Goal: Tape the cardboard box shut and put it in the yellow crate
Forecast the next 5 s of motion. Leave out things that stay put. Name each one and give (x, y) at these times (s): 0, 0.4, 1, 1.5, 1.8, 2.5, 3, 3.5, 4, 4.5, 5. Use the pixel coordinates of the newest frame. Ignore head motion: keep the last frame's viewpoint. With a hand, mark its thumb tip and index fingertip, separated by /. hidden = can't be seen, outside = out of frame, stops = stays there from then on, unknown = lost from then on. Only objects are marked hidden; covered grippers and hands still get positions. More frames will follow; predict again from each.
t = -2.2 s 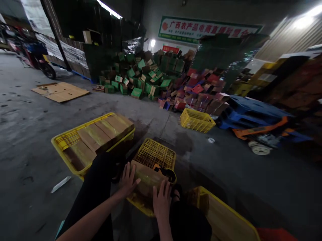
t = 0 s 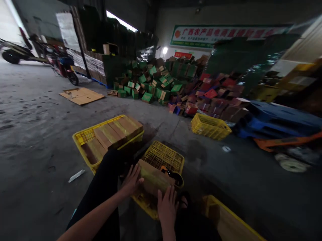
left hand: (142, 179)/(140, 167) (146, 187)/(148, 177) (141, 182)/(139, 168) (144, 187)/(140, 168) (143, 189)/(141, 168) (141, 190)/(149, 172) (141, 192)/(148, 175) (144, 183)/(145, 170) (142, 177)/(140, 165) (135, 171)/(139, 168) (138, 176)/(140, 168)
right hand: (161, 191)/(170, 186) (150, 189)/(156, 181) (161, 190)/(171, 187) (155, 189)/(171, 186) (156, 189)/(172, 185) (151, 184)/(155, 176) (158, 189)/(165, 185) (158, 190)/(164, 183) (157, 189)/(164, 184) (137, 175)/(139, 169) (162, 190)/(166, 185)

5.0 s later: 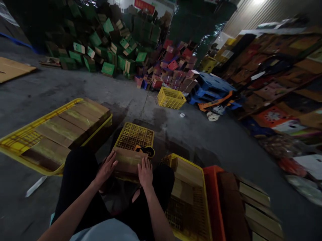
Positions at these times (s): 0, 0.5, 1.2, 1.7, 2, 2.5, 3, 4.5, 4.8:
left hand: (116, 162)/(117, 153) (120, 164)/(116, 153) (119, 172)/(124, 161) (115, 171)/(116, 160) (115, 171)/(116, 160) (118, 165)/(118, 157) (118, 159)/(117, 150) (128, 168)/(128, 158) (135, 177)/(139, 164)
right hand: (139, 164)/(143, 158) (137, 171)/(146, 163) (116, 173)/(123, 161) (124, 174)/(129, 164) (136, 177)/(142, 167) (135, 172)/(142, 164) (126, 171)/(132, 161) (142, 165)/(147, 158) (145, 165)/(146, 158)

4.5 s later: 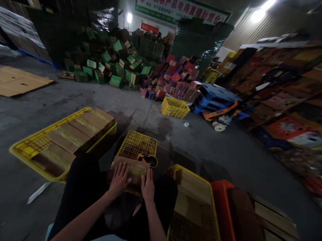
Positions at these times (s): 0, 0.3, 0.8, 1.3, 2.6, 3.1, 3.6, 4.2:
taped brown cardboard box: (129, 172) (128, 173) (129, 173) (132, 172) (138, 171) stops
left hand: (128, 177)/(129, 167) (136, 189)/(140, 174) (135, 184)/(137, 171) (118, 173)/(113, 163) (150, 191)/(151, 172) (150, 188)/(149, 171) (148, 177)/(145, 159) (140, 183)/(134, 162)
right hand: (143, 176)/(149, 168) (146, 175)/(148, 168) (145, 182)/(146, 176) (145, 180)/(148, 175) unknown

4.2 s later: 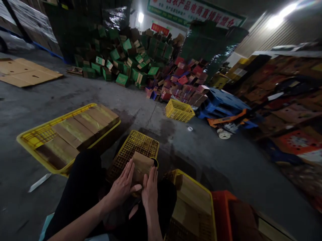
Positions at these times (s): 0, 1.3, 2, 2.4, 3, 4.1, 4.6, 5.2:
taped brown cardboard box: (140, 171) (140, 169) (142, 169) (141, 170) (142, 170) (142, 173) (147, 181) (128, 178)
left hand: (140, 186)/(136, 164) (135, 174)/(135, 159) (143, 176)/(142, 160) (142, 189)/(146, 172) (144, 176)/(147, 166) (131, 171)/(133, 159) (135, 169)/(137, 169) (111, 164)/(112, 163)
right hand: (145, 175)/(152, 167) (140, 176)/(141, 165) (143, 182)/(144, 170) (144, 176)/(148, 166) (144, 181)/(147, 170) (150, 178)/(156, 169) (161, 192)/(171, 183) (148, 185)/(143, 179)

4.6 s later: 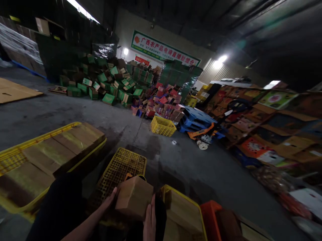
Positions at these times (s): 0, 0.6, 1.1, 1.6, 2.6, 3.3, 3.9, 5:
taped brown cardboard box: (134, 197) (113, 199) (113, 200) (115, 198) (113, 199) stops
left hand: (121, 187)/(123, 187) (94, 186)/(95, 185) (100, 202)/(97, 188) (107, 203)/(102, 186) (115, 207)/(117, 192) (89, 196)/(98, 186) (89, 195)/(98, 187) (124, 206)/(126, 191)
right hand: (148, 207)/(157, 195) (135, 202)/(130, 198) (131, 203)/(136, 195) (129, 203)/(136, 194) (128, 203)/(135, 192) (101, 209)/(111, 195) (108, 209)/(114, 196) unknown

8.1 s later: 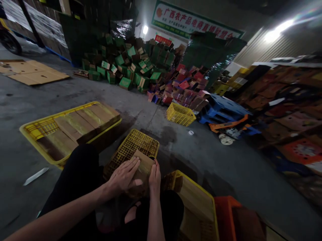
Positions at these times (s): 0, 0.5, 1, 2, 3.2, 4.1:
taped brown cardboard box: (140, 171) (139, 175) (139, 171) (135, 167) (131, 174) (130, 172)
left hand: (141, 183)/(142, 162) (134, 178)/(135, 157) (139, 184)/(138, 163) (125, 188)/(131, 172) (114, 163)/(115, 162) (123, 175)/(122, 162)
right hand: (155, 164)/(154, 159) (156, 166)/(155, 161) (148, 170)/(151, 161) (134, 168)/(132, 156) (152, 180)/(154, 173) (135, 177)/(140, 169)

